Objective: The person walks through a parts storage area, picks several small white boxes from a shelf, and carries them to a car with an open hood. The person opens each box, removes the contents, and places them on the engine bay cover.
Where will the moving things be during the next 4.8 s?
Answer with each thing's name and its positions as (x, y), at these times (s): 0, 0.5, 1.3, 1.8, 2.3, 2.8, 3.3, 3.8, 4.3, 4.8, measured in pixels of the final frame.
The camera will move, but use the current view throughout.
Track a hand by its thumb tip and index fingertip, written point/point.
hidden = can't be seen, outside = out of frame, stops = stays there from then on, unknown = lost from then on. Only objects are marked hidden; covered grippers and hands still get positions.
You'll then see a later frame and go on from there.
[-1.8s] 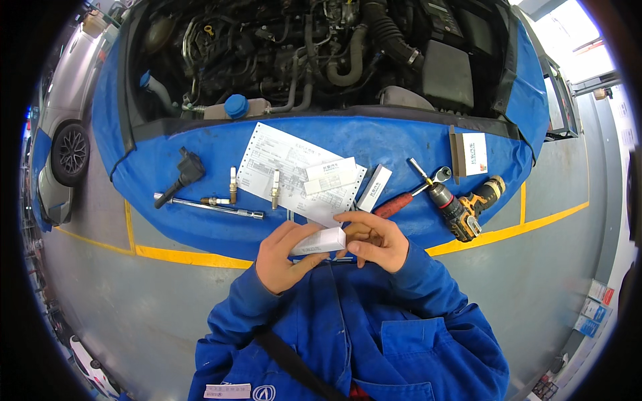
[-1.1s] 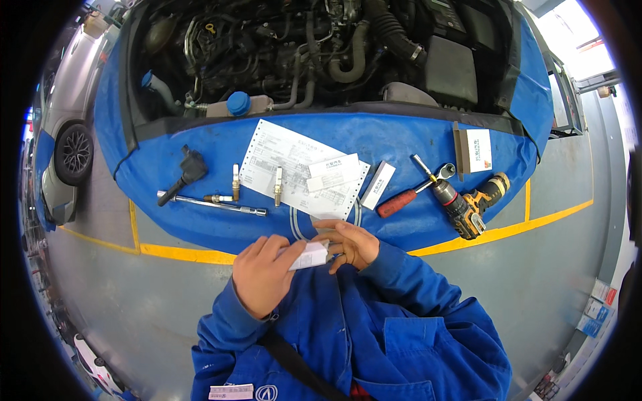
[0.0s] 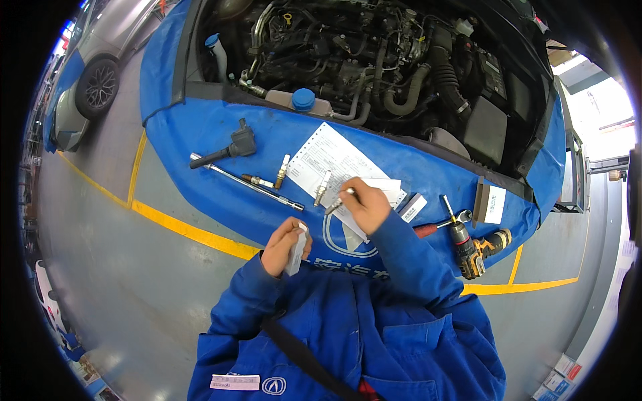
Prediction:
small white spark plug box: (296, 251) (327, 253) (347, 245) (347, 242) (351, 256) (389, 232) (387, 225) stops
small white spark plug box: (379, 184) (379, 184) (379, 184) (379, 184) (379, 184) (379, 184) (368, 205) (340, 251) (316, 253) (339, 241)
small white spark plug box: (386, 196) (386, 196) (386, 196) (386, 196) (386, 196) (386, 196) (373, 218) (346, 265) (309, 242) (354, 233)
new spark plug: (338, 203) (327, 193) stops
left hand: (300, 228)/(308, 233) (327, 234)/(339, 232) (347, 256)/(348, 217) (340, 250)/(349, 219) (348, 262)/(354, 216) (368, 245)/(386, 207) (349, 232)/(362, 199) (325, 283)/(337, 240) (292, 257)/(295, 239) (319, 256)/(319, 223)
right hand: (341, 194)/(343, 188) (332, 245)/(334, 217) (351, 248)/(349, 236) (348, 245)/(344, 239) (350, 256)/(349, 240) (424, 230)/(426, 223) (397, 223)/(406, 202) (363, 256)/(358, 239) (342, 256)/(320, 241) (347, 218)/(317, 219)

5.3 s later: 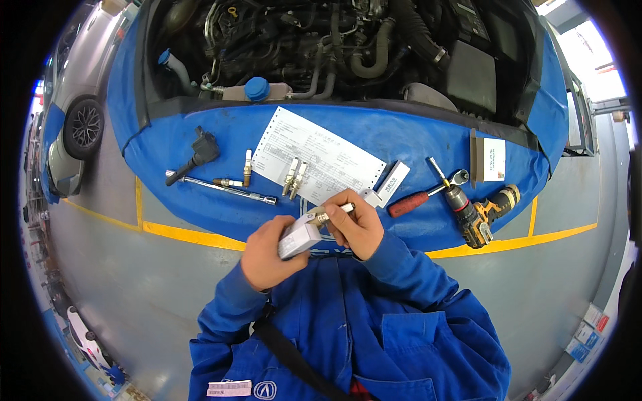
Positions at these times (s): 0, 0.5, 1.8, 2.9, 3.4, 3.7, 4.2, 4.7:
small white spark plug box: (301, 223) (299, 256) (317, 251) (372, 197) (345, 169) stops
small white spark plug box: (299, 241) (287, 222) (298, 221) (322, 233) (323, 258) (296, 247) (309, 240) (297, 247)
new spark plug: (332, 213) (306, 219) (300, 181) stops
left hand: (303, 251)/(295, 219) (302, 235)/(304, 220) (314, 245)/(314, 216) (329, 250)/(331, 224) (322, 270)/(318, 247) (305, 261)/(301, 231) (297, 256)/(298, 237) (284, 262)/(282, 242)
right hand: (330, 208)/(325, 210) (303, 219)/(303, 215) (319, 237)/(312, 226) (375, 203)/(376, 183) (342, 258)/(325, 241) (346, 245)/(320, 233) (324, 222)/(303, 225) (320, 224)/(302, 229)

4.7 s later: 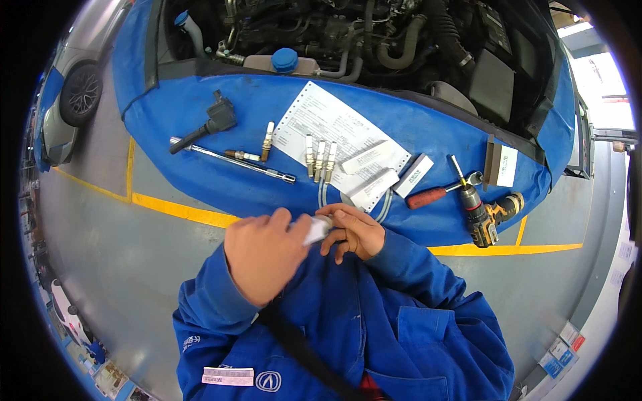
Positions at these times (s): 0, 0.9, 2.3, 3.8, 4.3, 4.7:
small white spark plug box: (316, 231) (314, 225) (312, 226) (364, 165) (407, 193) (407, 193)
larger white cardboard carton: (502, 165) (502, 165) (502, 165) (510, 163) (473, 232) (371, 252)
new spark plug: hidden (335, 216) (331, 161) stops
left hand: (300, 246)/(302, 224) (327, 232)/(320, 226) (305, 191)/(330, 196) (358, 150)/(358, 136) (390, 243)/(399, 163) (346, 278)/(353, 231)
right hand: (339, 209)/(317, 213) (335, 214)/(325, 208) (329, 228)/(322, 210) (490, 171)/(509, 159) (482, 225)/(477, 202) (417, 157)/(426, 145)

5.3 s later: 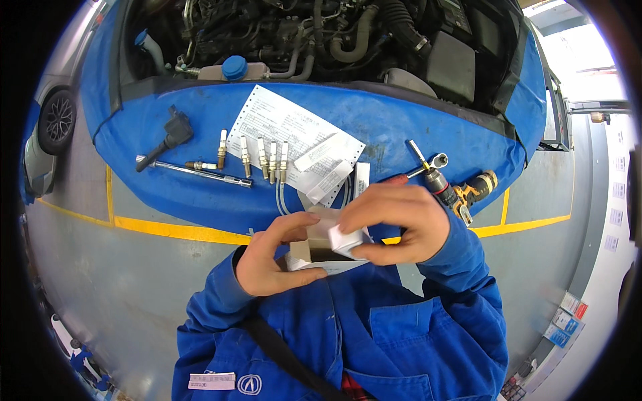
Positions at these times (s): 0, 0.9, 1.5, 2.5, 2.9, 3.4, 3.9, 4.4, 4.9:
small white spark plug box: (317, 152) (317, 152) (320, 153) (383, 119) (375, 120) (320, 219) (314, 238) (319, 240) (317, 249)
small white spark plug box: (362, 178) (362, 178) (362, 178) (362, 178) (362, 178) (362, 178) (362, 178) (363, 187) (335, 231)
small white spark plug box: (346, 238) (331, 251) (318, 245) (302, 228) (302, 225) (308, 239) hidden hidden hidden
larger white cardboard carton: (323, 256) (314, 259) (297, 249) (279, 236) (280, 233) (286, 249) (288, 254) (296, 246) (301, 257)
left hand: (319, 278)/(315, 216) (323, 280)/(324, 233) (302, 274)/(291, 237) (291, 255)/(271, 217) (292, 252)/(271, 214) (302, 265)/(289, 225) (305, 265)/(292, 223) (302, 268)/(294, 242) (304, 272)/(300, 244)
right hand: (361, 252)/(347, 227) (349, 260)/(330, 249) (349, 157)/(338, 139) (380, 126)/(396, 100) (372, 129)/(376, 105) (337, 239)/(318, 203) (328, 264)/(298, 238) (362, 181)/(371, 151) (359, 241)/(336, 209)

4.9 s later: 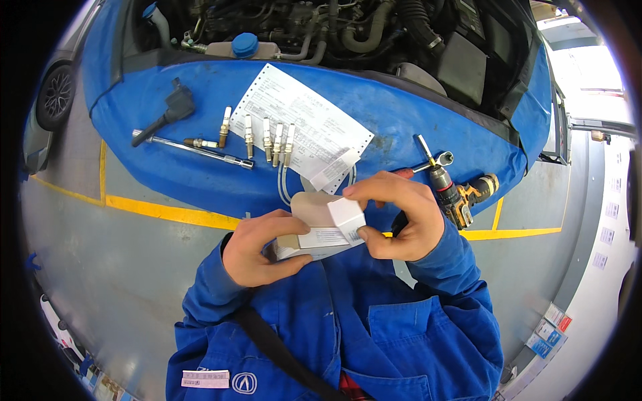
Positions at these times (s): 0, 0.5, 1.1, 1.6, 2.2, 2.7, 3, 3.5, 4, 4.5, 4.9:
small white spark plug box: (335, 169) (335, 169) (331, 156) (334, 235) (407, 305) (464, 302) hidden hidden hidden hidden hidden
small white spark plug box: (347, 219) (312, 236) (316, 236) (311, 252) hidden hidden hidden hidden hidden hidden hidden
larger white cardboard carton: (319, 243) (307, 246) (312, 240) (309, 261) (392, 312) (450, 309) (502, 275) (530, 248) (543, 241) (559, 210) (563, 193)
left hand: (306, 261)/(306, 230) (305, 263)/(303, 221) (298, 260)/(293, 235) (297, 273)/(304, 220) (368, 314)/(396, 290) (444, 312)/(461, 288) (495, 273)/(509, 250) (529, 243)/(534, 232) (541, 234)/(542, 226) (555, 202)/(554, 200) (559, 185)/(558, 185)
right hand: (369, 231)/(350, 196) (338, 250)/(313, 225) (353, 165)/(342, 148) (344, 261)/(338, 216) (387, 323)/(392, 304) (454, 323)/(468, 308) (496, 288)/(503, 281) (528, 258)/(531, 253) (543, 244)/(545, 239) (556, 214)/(556, 208) (560, 198)/(560, 194)

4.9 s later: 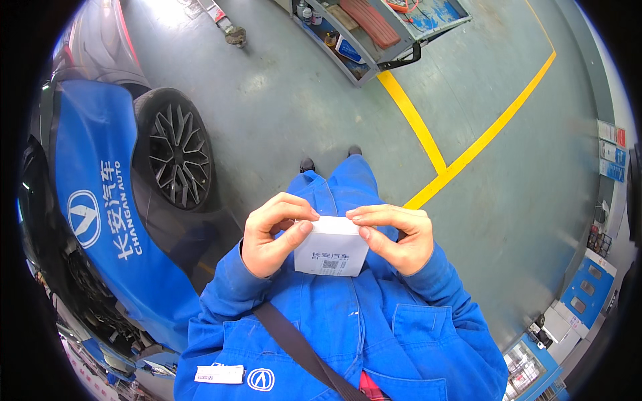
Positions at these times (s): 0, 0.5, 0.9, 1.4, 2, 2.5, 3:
larger white cardboard carton: (331, 247) (352, 159) outside outside hidden hidden hidden
left hand: (308, 227)/(314, 219) (314, 158)/(318, 143) (318, 251)/(316, 254) (362, 225)/(360, 222) (373, 283)/(370, 278) (309, 348)/(306, 342) (237, 376)/(231, 371)
right hand: (365, 232)/(356, 221) (377, 161)/(366, 138) outside (312, 147)/(308, 150) (263, 280)/(260, 280) (205, 346)/(189, 353) (202, 344)/(177, 337)

